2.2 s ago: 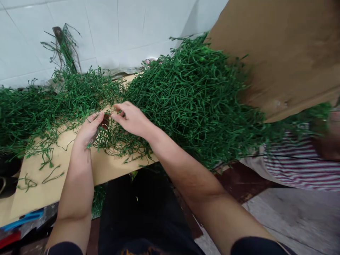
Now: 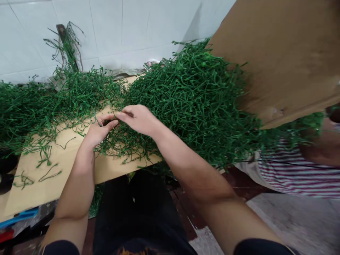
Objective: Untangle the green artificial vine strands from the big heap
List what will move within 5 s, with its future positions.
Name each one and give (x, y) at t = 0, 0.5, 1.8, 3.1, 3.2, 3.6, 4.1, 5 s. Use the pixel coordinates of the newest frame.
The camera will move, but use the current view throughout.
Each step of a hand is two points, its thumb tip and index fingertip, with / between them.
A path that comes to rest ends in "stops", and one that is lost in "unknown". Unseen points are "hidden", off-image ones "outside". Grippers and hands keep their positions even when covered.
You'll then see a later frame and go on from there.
bunch of green artificial vine strands: (109, 124) (100, 129) (109, 130) (100, 124) (98, 120) (94, 117) (98, 114) (118, 118)
left hand: (122, 122)/(119, 121) (101, 107)/(102, 117) (126, 121)/(119, 130) (105, 101)/(104, 107) (105, 101)/(104, 104) (97, 97)/(98, 98) (97, 91)/(98, 95) (91, 133)/(89, 122)
right hand: (118, 112)/(126, 118) (137, 90)/(136, 106) unknown

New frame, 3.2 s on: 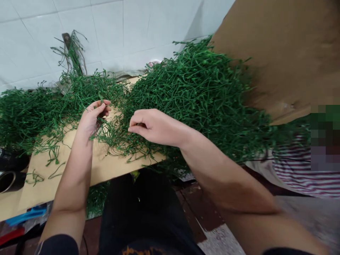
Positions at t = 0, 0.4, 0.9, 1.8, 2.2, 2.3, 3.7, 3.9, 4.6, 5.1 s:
bunch of green artificial vine strands: (102, 120) (98, 118) (102, 114) (121, 117) (120, 122) (117, 121) (140, 107) (143, 107) (138, 111) (149, 116)
left hand: (108, 102)/(108, 105) (101, 99)/(102, 100) (101, 93)/(101, 97) (96, 132)/(94, 122) (128, 128)/(123, 120) (124, 125)/(121, 127) (113, 103)/(111, 111) (116, 105)/(114, 115) (123, 118)/(124, 117) (97, 111)/(100, 116)
right hand: (129, 126)/(137, 131) (169, 85)/(173, 78) (105, 122)/(104, 123) (123, 120)/(124, 121) (121, 126)/(119, 123) (122, 126)/(121, 125) (159, 106)/(148, 123) (159, 107)/(149, 121) (140, 107)/(141, 123) (145, 117)/(149, 127)

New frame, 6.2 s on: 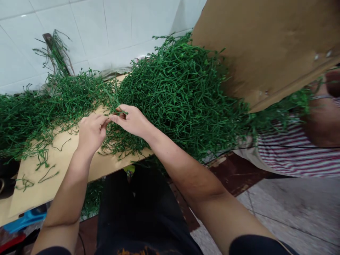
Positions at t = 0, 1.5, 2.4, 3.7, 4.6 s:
bunch of green artificial vine strands: (115, 108) (110, 110) (109, 112) (115, 104) (119, 97)
left hand: (108, 121)/(108, 127) (105, 122)/(108, 129) (107, 126)/(107, 134) (112, 112)/(113, 120) (95, 110)/(94, 104)
right hand: (108, 117)/(119, 119) (105, 116)/(113, 113) (107, 108)/(112, 111) (111, 100)/(127, 105) (118, 95)/(124, 101)

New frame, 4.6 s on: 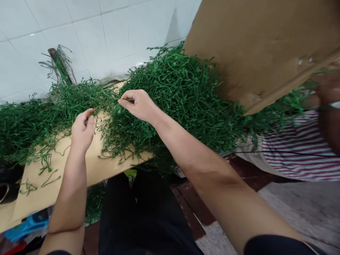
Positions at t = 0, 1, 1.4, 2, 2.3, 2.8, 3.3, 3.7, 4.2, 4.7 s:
bunch of green artificial vine strands: (118, 104) (119, 101) (113, 118) (116, 110) (113, 111) (115, 111) (117, 116) (121, 119) (121, 122) (120, 122)
left hand: (96, 117)/(95, 111) (107, 124)/(111, 129) (112, 121)/(114, 130) (99, 110)/(101, 118) (99, 101)/(100, 111) (98, 102)/(100, 110) (114, 117)/(114, 118) (123, 125)/(124, 123) (126, 124)/(122, 126) (120, 122)/(119, 123)
right hand: (117, 102)/(122, 108) (120, 86)/(126, 96) (107, 121)/(117, 123) (120, 107)/(127, 117) (119, 111)/(125, 120) (122, 109)/(128, 119) (115, 112)/(125, 119) (119, 116)/(124, 121) (121, 121)/(124, 127) (120, 122)/(124, 128)

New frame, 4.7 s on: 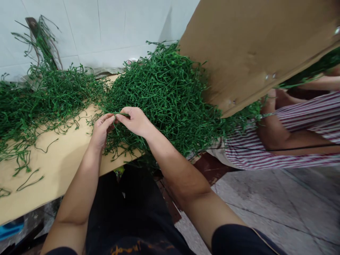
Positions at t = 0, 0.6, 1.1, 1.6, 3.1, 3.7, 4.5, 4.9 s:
bunch of green artificial vine strands: (115, 116) (111, 125) (138, 112) hidden (124, 110) (138, 105) (132, 106) (131, 98)
left hand: (116, 116)/(114, 118) (103, 119)/(104, 121) (100, 115)/(99, 110) (128, 118)/(126, 120) (120, 124)/(119, 137) (108, 122)/(109, 124) (124, 110)/(125, 119) (126, 118)/(124, 128)
right hand: (116, 116)/(119, 123) (111, 127)/(122, 131) (127, 74)/(126, 96) unknown

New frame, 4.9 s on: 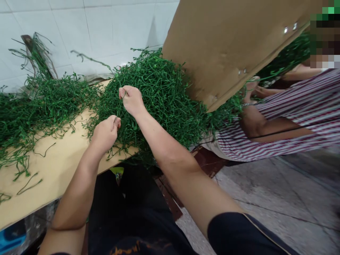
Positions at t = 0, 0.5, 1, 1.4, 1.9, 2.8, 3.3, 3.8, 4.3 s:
bunch of green artificial vine strands: (120, 101) (134, 97) (123, 88) (123, 96) (115, 113) (130, 109) (117, 109) (122, 115) (115, 103)
left hand: (117, 118)/(115, 128) (103, 126)/(102, 129) (120, 114)/(99, 95) (121, 116)/(115, 112) (117, 119)/(115, 126) (120, 132)/(116, 145) (114, 118)/(112, 114) (122, 134)/(122, 147) (95, 123)/(83, 111)
right hand: (117, 87)/(120, 100) (127, 66)/(124, 85) (122, 71)/(116, 89) (125, 73)/(119, 91) (111, 102)/(116, 112) (126, 82)/(127, 94) (110, 99)/(116, 106) unknown

